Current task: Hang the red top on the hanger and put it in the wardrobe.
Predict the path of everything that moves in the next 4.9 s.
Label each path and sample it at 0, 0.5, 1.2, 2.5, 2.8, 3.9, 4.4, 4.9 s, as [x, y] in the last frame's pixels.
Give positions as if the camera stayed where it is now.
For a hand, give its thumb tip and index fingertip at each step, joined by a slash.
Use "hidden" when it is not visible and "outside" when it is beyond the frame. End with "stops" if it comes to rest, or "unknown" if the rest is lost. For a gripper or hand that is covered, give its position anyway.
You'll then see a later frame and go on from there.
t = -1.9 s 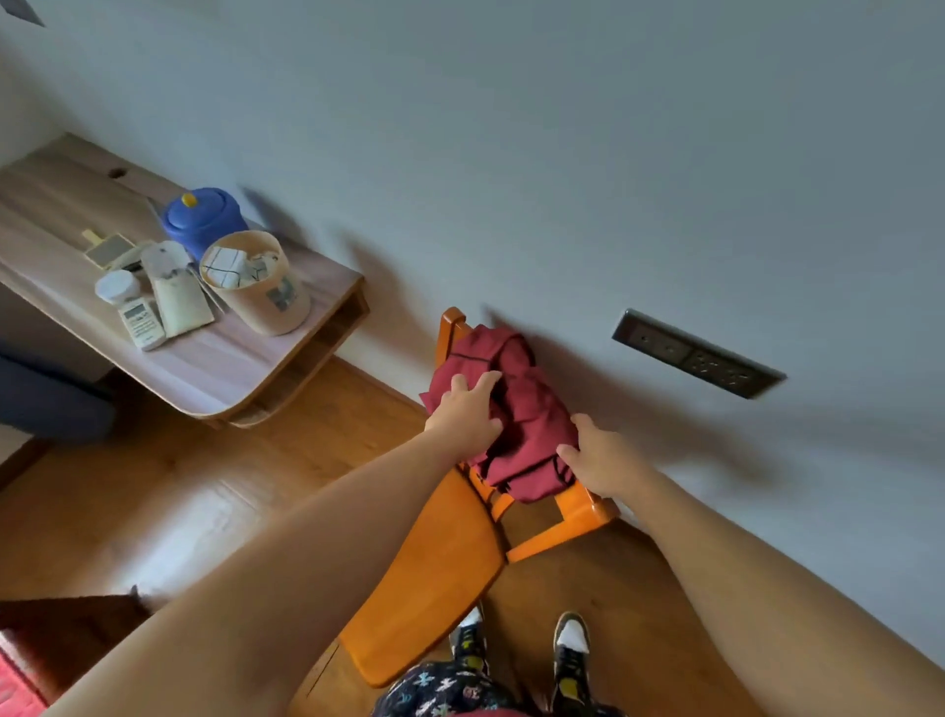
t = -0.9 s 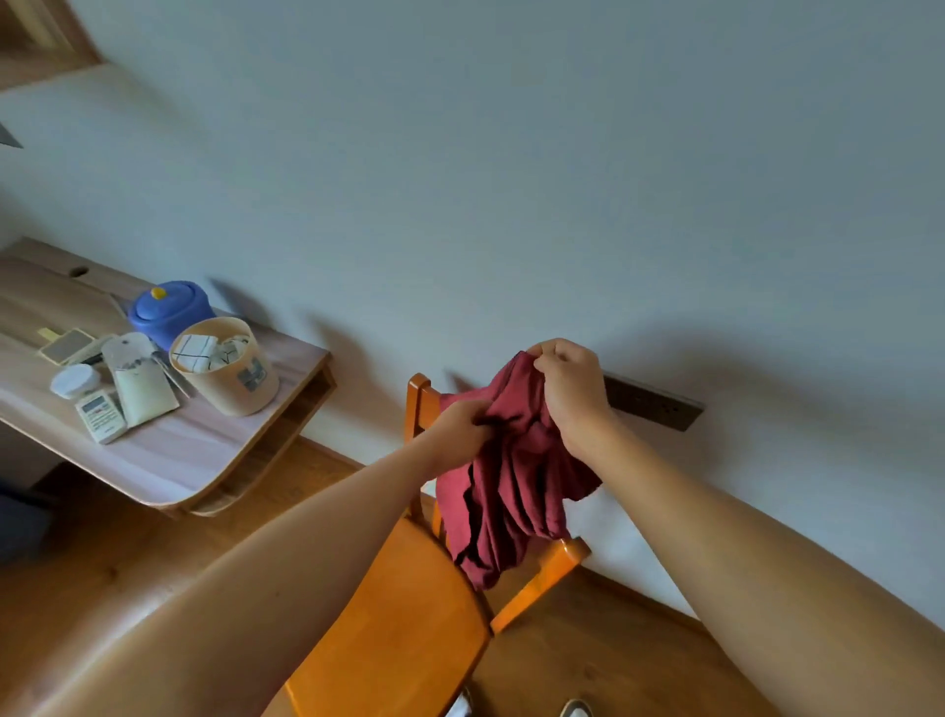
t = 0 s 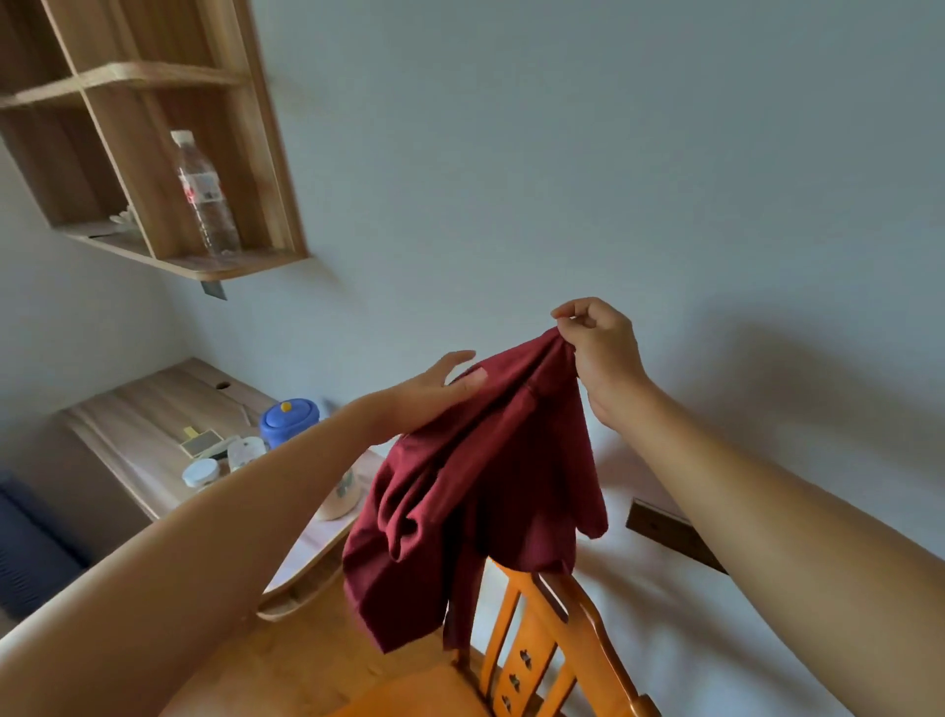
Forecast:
dark red shirt: [480, 480] [518, 509] [499, 491] [436, 573] outside hidden hidden hidden
left hand: [490, 373]/[486, 361] [405, 338]/[424, 343] [361, 340]/[369, 290] [344, 445]/[349, 456] outside unknown
right hand: [562, 323]/[550, 318] [530, 350]/[549, 339] [606, 316]/[616, 341] [429, 516]/[425, 524] [176, 585]/[180, 596] unknown

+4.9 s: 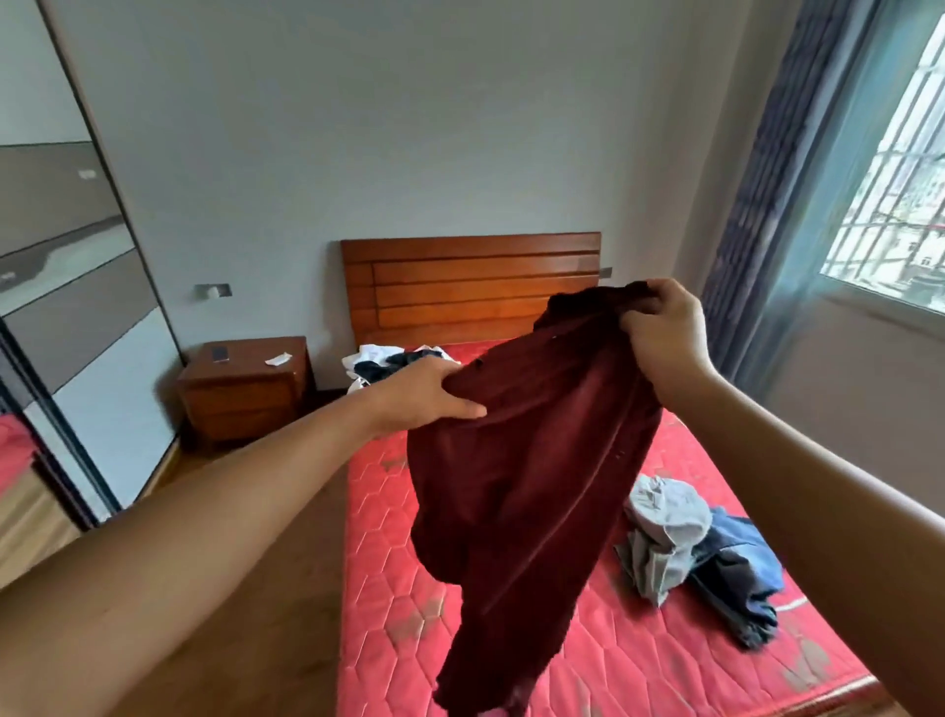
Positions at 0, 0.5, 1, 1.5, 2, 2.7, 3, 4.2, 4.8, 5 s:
dark red shirt: [529, 473] [504, 517] [424, 499] [403, 504] [418, 497] [401, 514] [373, 510] [223, 450] [196, 413] [216, 426]
left hand: [490, 407]/[490, 398] [455, 331]/[475, 350] [421, 314]/[431, 331] [382, 324]/[403, 341] [326, 335]/[333, 346] [314, 323]/[327, 345] [263, 322]/[266, 345] [140, 276]/[145, 261] [147, 256]/[163, 228] [166, 326]/[176, 264]
right hand: [621, 325]/[621, 293] [515, 394]/[516, 380] [422, 435]/[406, 423] [394, 443]/[372, 443] [478, 344]/[487, 355] [457, 475]/[467, 485] [457, 364]/[438, 369] [386, 332]/[392, 327] [230, 325]/[233, 332] [221, 278]/[222, 291]

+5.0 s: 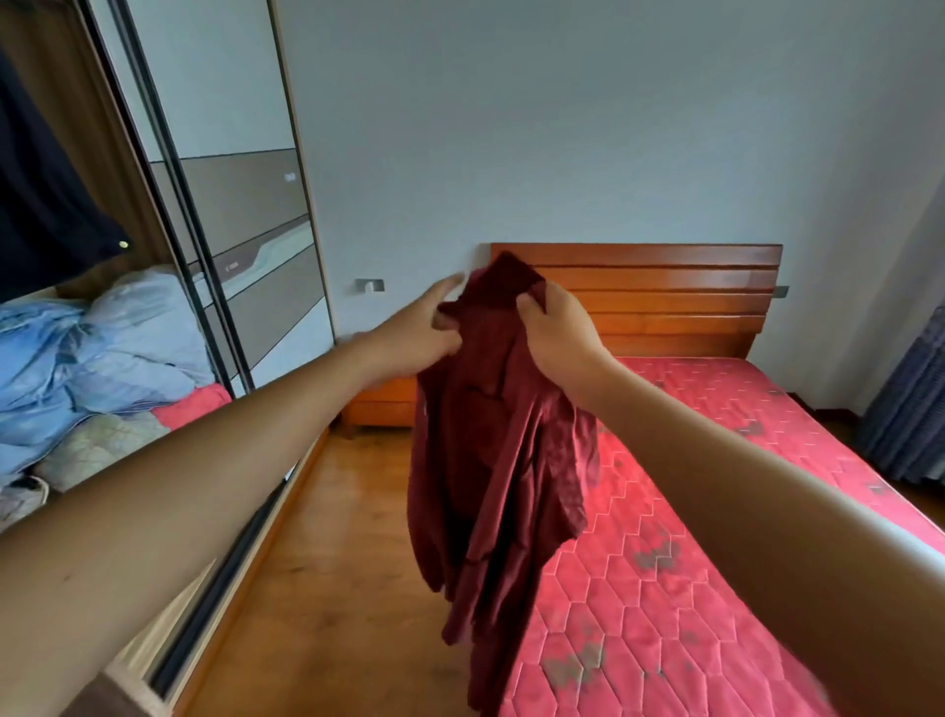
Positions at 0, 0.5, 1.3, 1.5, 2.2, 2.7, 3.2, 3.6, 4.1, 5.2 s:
dark red shirt: [499, 458] [528, 516] [501, 476] [500, 472] [562, 501] [552, 573] [452, 553] [353, 531] [227, 547] [180, 548]
left hand: [459, 343]/[467, 276] [471, 341]/[495, 337] [412, 351]/[430, 356] [407, 356]/[419, 359] [583, 398]/[566, 368] [494, 382]/[508, 385] [390, 376]/[401, 378] [277, 354]/[299, 347] [187, 368]/[204, 360] [127, 376]/[142, 377]
right hand: [524, 296]/[518, 310] [550, 441]/[537, 413] [608, 433]/[603, 398] [638, 378]/[624, 359] [581, 350]/[561, 349] [544, 401]/[547, 421] [457, 406]/[481, 427] [376, 377]/[351, 398] [229, 489]/[212, 524] [346, 336]/[339, 329]

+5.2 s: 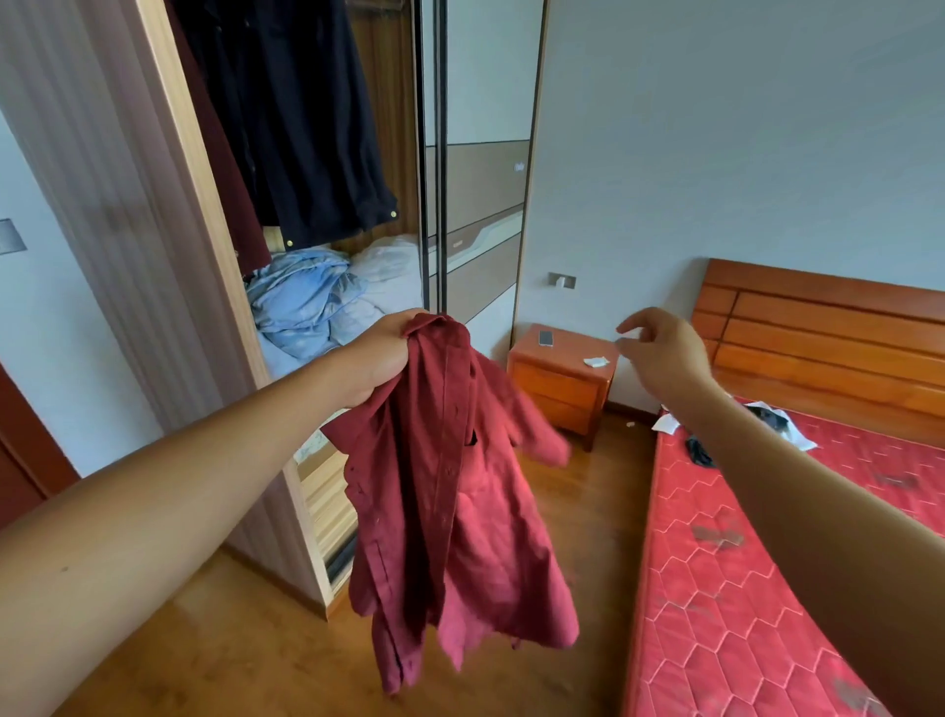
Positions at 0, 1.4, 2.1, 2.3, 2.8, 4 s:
dark red shirt: [450, 495] [481, 542] [461, 491] [459, 483] [485, 415] [405, 225]
left hand: [442, 336]/[451, 339] [364, 394]/[382, 384] [394, 364]/[401, 342] [366, 326]/[390, 323] [390, 324]/[394, 314] [329, 171]/[322, 187]
right hand: [624, 342]/[617, 333] [606, 382]/[603, 385] [631, 340]/[614, 318] [606, 337]/[596, 323] [560, 315]/[553, 301] [409, 156]/[392, 146]

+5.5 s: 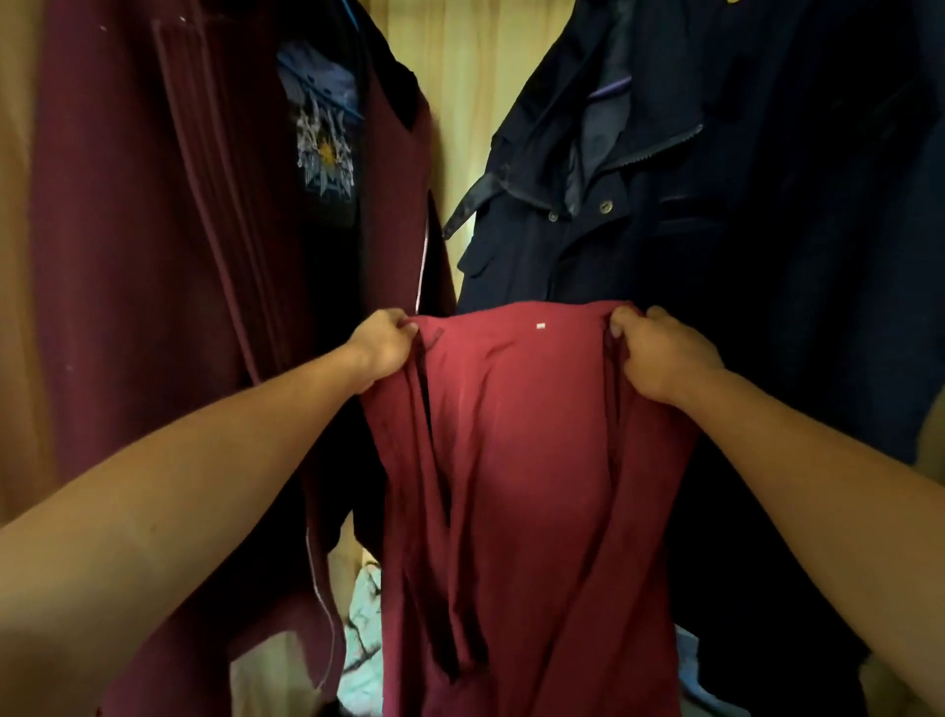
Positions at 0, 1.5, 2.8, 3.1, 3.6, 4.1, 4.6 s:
dark red shirt: [524, 503] outside stops
left hand: [413, 323]/[418, 337] [471, 524]/[453, 519] [624, 101]/[595, 123] [661, 54]/[639, 80] outside outside outside
right hand: [632, 353]/[617, 336] [523, 536]/[548, 536] outside outside unknown

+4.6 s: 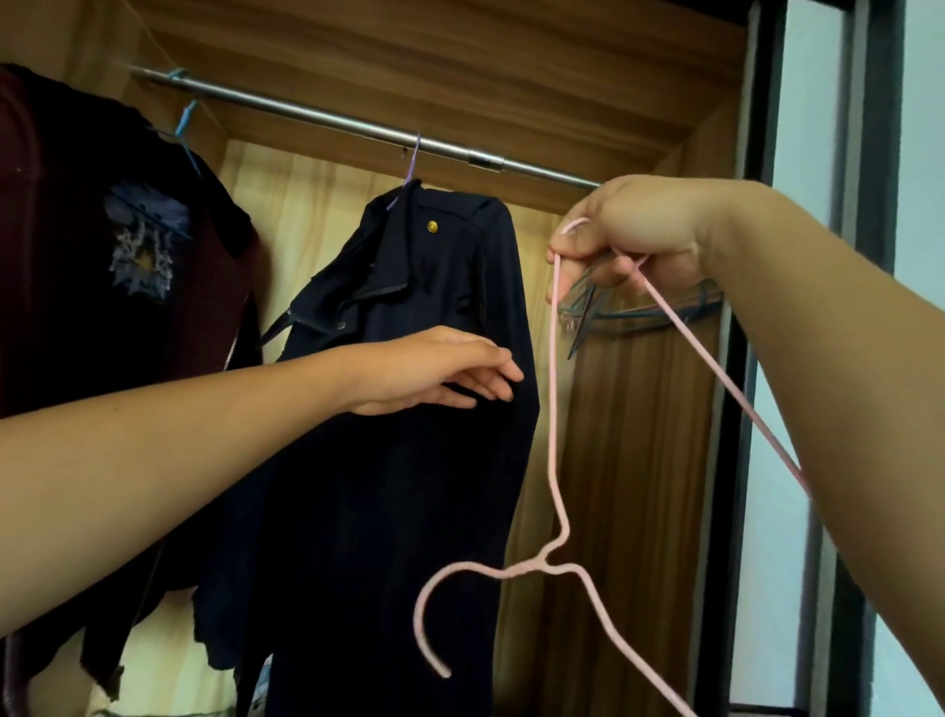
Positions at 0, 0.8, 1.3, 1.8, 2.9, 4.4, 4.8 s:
pink wire hanger: [672, 510] [315, 426] [239, 542] outside outside [84, 671] [100, 663]
left hand: [505, 353]/[520, 378] [272, 365]/[248, 331] [222, 473]/[222, 469] [118, 672]/[104, 696] outside [176, 557]/[174, 578] [207, 540]/[173, 563]
right hand: [558, 245]/[553, 259] [507, 334]/[498, 332] [408, 480]/[439, 490] outside/[342, 670] outside [293, 533]/[302, 542] [178, 482]/[191, 516]

